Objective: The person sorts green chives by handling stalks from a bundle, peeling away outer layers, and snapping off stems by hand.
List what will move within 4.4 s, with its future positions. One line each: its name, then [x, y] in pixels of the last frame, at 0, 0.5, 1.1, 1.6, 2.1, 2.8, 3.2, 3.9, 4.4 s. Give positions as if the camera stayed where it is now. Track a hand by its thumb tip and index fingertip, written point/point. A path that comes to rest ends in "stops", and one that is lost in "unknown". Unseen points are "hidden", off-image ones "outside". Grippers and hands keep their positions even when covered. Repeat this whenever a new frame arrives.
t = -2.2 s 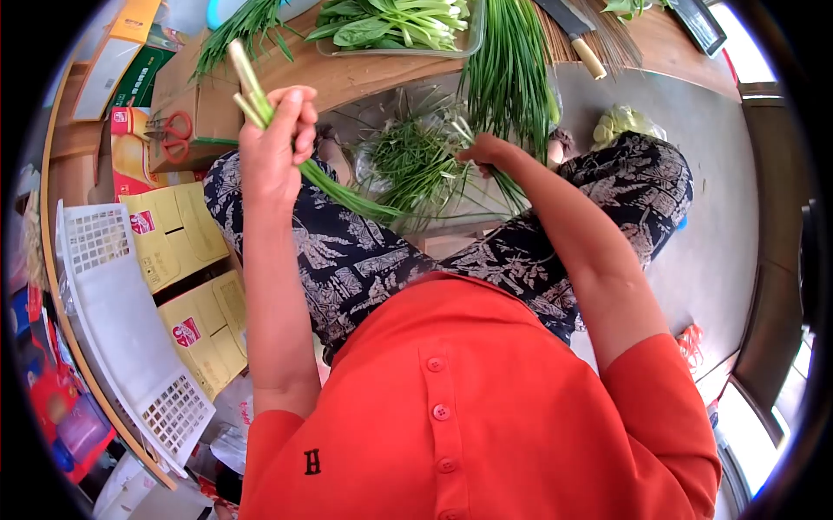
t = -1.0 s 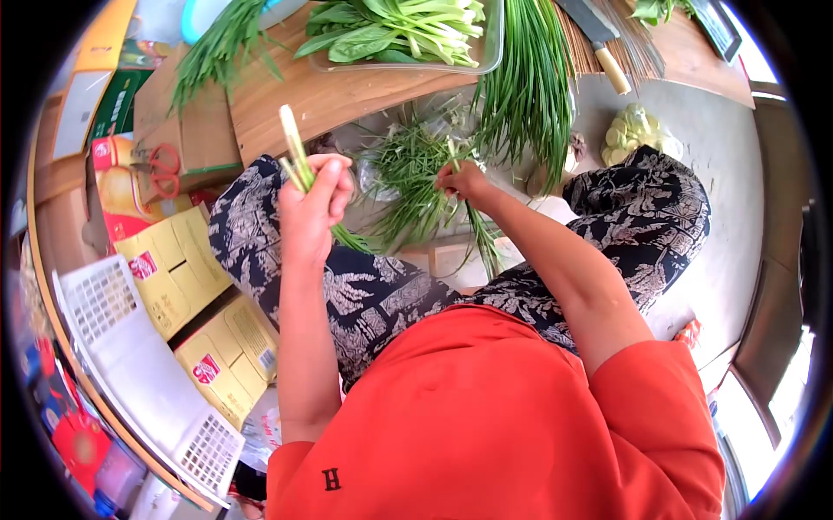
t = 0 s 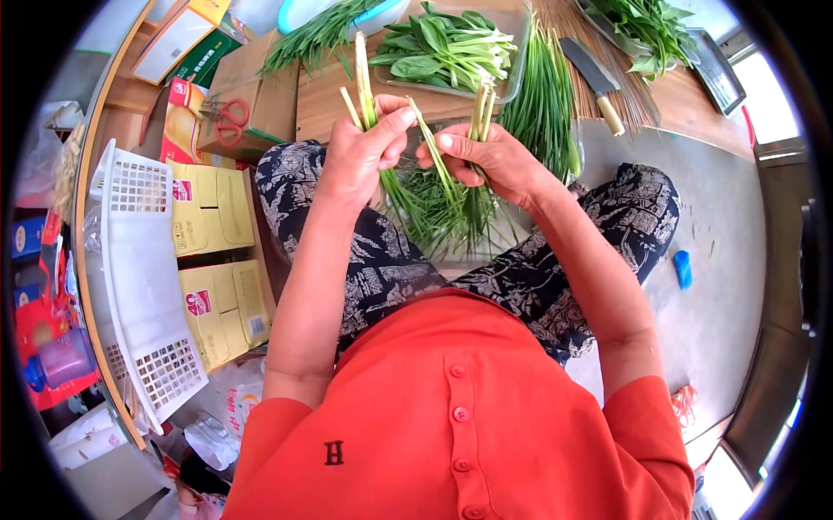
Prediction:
bunch of green chives: [476, 175] [471, 174] [485, 176] [476, 184] [475, 181] [472, 181] [482, 152] [502, 128] [502, 137]
small bunch of green chive stalks: [377, 146] [388, 140] [378, 118] [392, 151] [390, 142] [394, 140] [411, 147] [387, 148] [419, 143]
left hand: [406, 111]/[411, 108] [425, 117]/[431, 116] [402, 113]/[399, 115] [434, 132]/[432, 128] [425, 122]/[427, 126] [431, 114]/[435, 117] [450, 131]/[449, 143] [427, 121]/[434, 127] [461, 116]/[467, 118]
right hand: [440, 137]/[428, 156] [436, 143]/[435, 150] [444, 138]/[446, 145] [442, 145]/[438, 156] [440, 143]/[433, 153] [447, 131]/[440, 163] [464, 92]/[457, 105] [464, 75]/[474, 86] [469, 91]/[458, 98]

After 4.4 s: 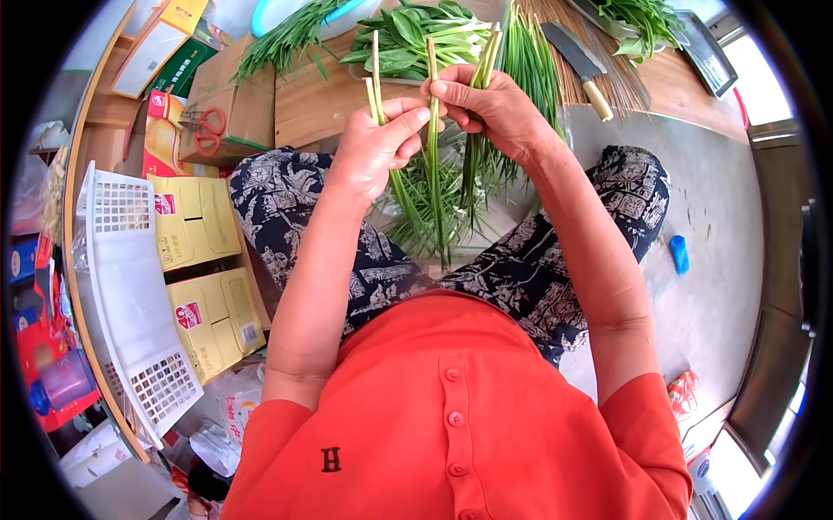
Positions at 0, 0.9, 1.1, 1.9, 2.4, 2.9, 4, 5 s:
bunch of green chives: [475, 130] [478, 142] [474, 146] [467, 156] [467, 169] [477, 174] [461, 168] [477, 127]
small bunch of green chive stalks: [387, 143] [375, 120] [390, 130] [385, 122] [351, 105] [365, 143] [367, 125] [384, 142]
left hand: [430, 111]/[437, 112] [409, 105]/[409, 116] [437, 122]/[431, 123] [419, 109]/[416, 106] [371, 93]/[367, 92] [407, 106]/[410, 106] [413, 110]/[416, 110] [434, 125]/[435, 120]
right hand: [436, 84]/[426, 91] [440, 90]/[438, 102] [438, 90]/[437, 100] [423, 108]/[429, 121] [431, 132]/[432, 145] [432, 139]/[441, 142] [414, 159]/[433, 156] [440, 67]/[450, 84]

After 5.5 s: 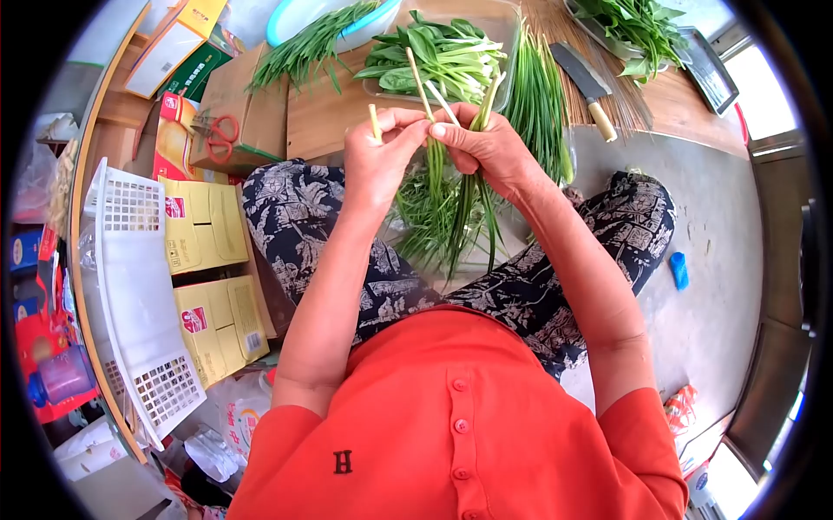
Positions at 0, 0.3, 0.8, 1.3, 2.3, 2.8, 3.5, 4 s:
bunch of green chives: [474, 175] [472, 173] [484, 180] [479, 186] [490, 193] [477, 198] [497, 162] [492, 174]
small bunch of green chive stalks: [380, 146] [392, 138] [343, 122] [381, 155] [320, 122] [380, 183] [433, 185] [446, 174]
left hand: [425, 124]/[427, 122] [422, 125]/[421, 123] [371, 116]/[367, 112] [426, 121]/[427, 124] [324, 114]/[322, 113] [405, 124]/[415, 123] [449, 155]/[454, 144] [435, 145]/[443, 140]
right hand: [433, 125]/[434, 133] [432, 126]/[435, 131] [450, 130]/[445, 142] [444, 133]/[434, 150] [464, 144]/[456, 165] [438, 159]/[429, 180] [469, 105]/[469, 109] [463, 116]/[455, 127]

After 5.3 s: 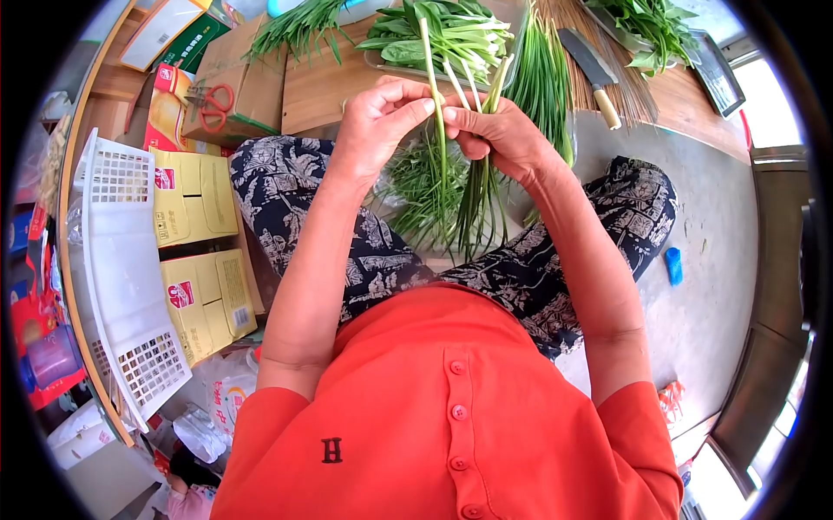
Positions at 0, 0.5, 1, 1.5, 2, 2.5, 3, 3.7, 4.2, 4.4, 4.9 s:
bunch of green chives: [479, 162] [479, 156] [481, 157] [476, 155] [474, 157] [474, 158] [451, 162] [430, 162] [436, 161] [438, 156] [450, 161]
left hand: [429, 101]/[434, 96] [425, 100]/[425, 97] [342, 81]/[342, 81] [421, 89]/[424, 91] [400, 81]/[400, 83] [365, 85]/[368, 87] [415, 104]/[428, 105] [403, 82]/[413, 83] [418, 88]/[427, 85] [426, 87]/[439, 73] [463, 87]/[477, 20]
right hand: [444, 110]/[443, 116] [439, 110]/[441, 109] [457, 108]/[446, 118] [448, 115]/[436, 123] [442, 111]/[434, 127] [442, 120]/[440, 134] [419, 114]/[411, 140] [401, 105]/[378, 135] [401, 132]/[393, 142] [401, 146]/[411, 169] [402, 136]/[416, 164]

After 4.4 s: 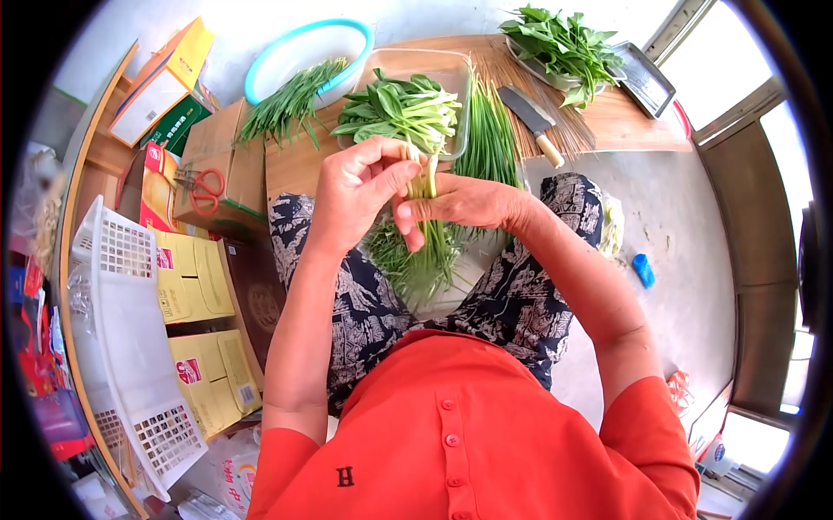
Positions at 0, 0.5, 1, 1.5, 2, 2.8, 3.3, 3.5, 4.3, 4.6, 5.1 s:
bunch of green chives: [424, 218] [435, 220] [428, 206] [441, 178] [463, 165] [484, 141] [487, 140] [491, 141] [495, 146] [490, 160] [497, 155]
left hand: [411, 169]/[417, 157] [440, 168]/[444, 122] [440, 156]/[417, 92] [414, 53]/[461, 53] [482, 183]/[484, 188] [330, 185]/[337, 198] [386, 144]/[384, 148] [433, 174]/[418, 162] [360, 164]/[371, 167] [400, 160]/[413, 178] [424, 186]/[430, 210]
right hand: [398, 214]/[405, 232] [401, 207]/[411, 226] [405, 187]/[407, 204] [428, 93]/[421, 130] [494, 68]/[484, 94] [565, 97]/[564, 108] [564, 95]/[564, 110] [564, 98]/[563, 108] [575, 101]/[576, 113] [563, 100]/[565, 112] [565, 98]/[565, 111]

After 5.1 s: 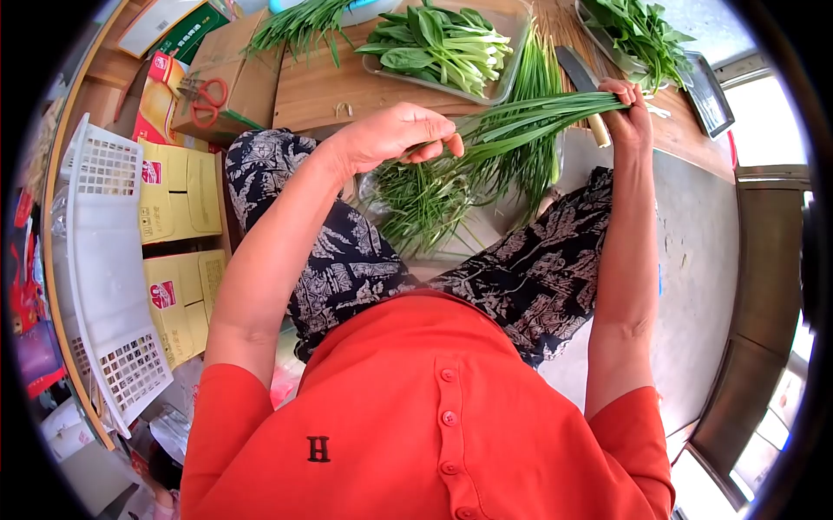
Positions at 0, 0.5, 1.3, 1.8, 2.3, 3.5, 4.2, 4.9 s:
bunch of green chives: [544, 114] [559, 115] [558, 114] [555, 117] [558, 115] [552, 134] [549, 143] [564, 125]
left hand: [453, 126]/[454, 156] [383, 101]/[394, 121] [496, 167]/[489, 171] [493, 180]/[485, 173] [501, 178]/[500, 180] [500, 149]/[503, 162] [463, 161]/[479, 192] [391, 151]/[400, 173]
right hand: [636, 80]/[635, 92] [651, 90]/[650, 106] [638, 86]/[635, 98] [638, 88]/[635, 98] [637, 87]/[635, 101] [634, 81]/[637, 98] [641, 84]/[642, 104] [646, 91]/[648, 111]

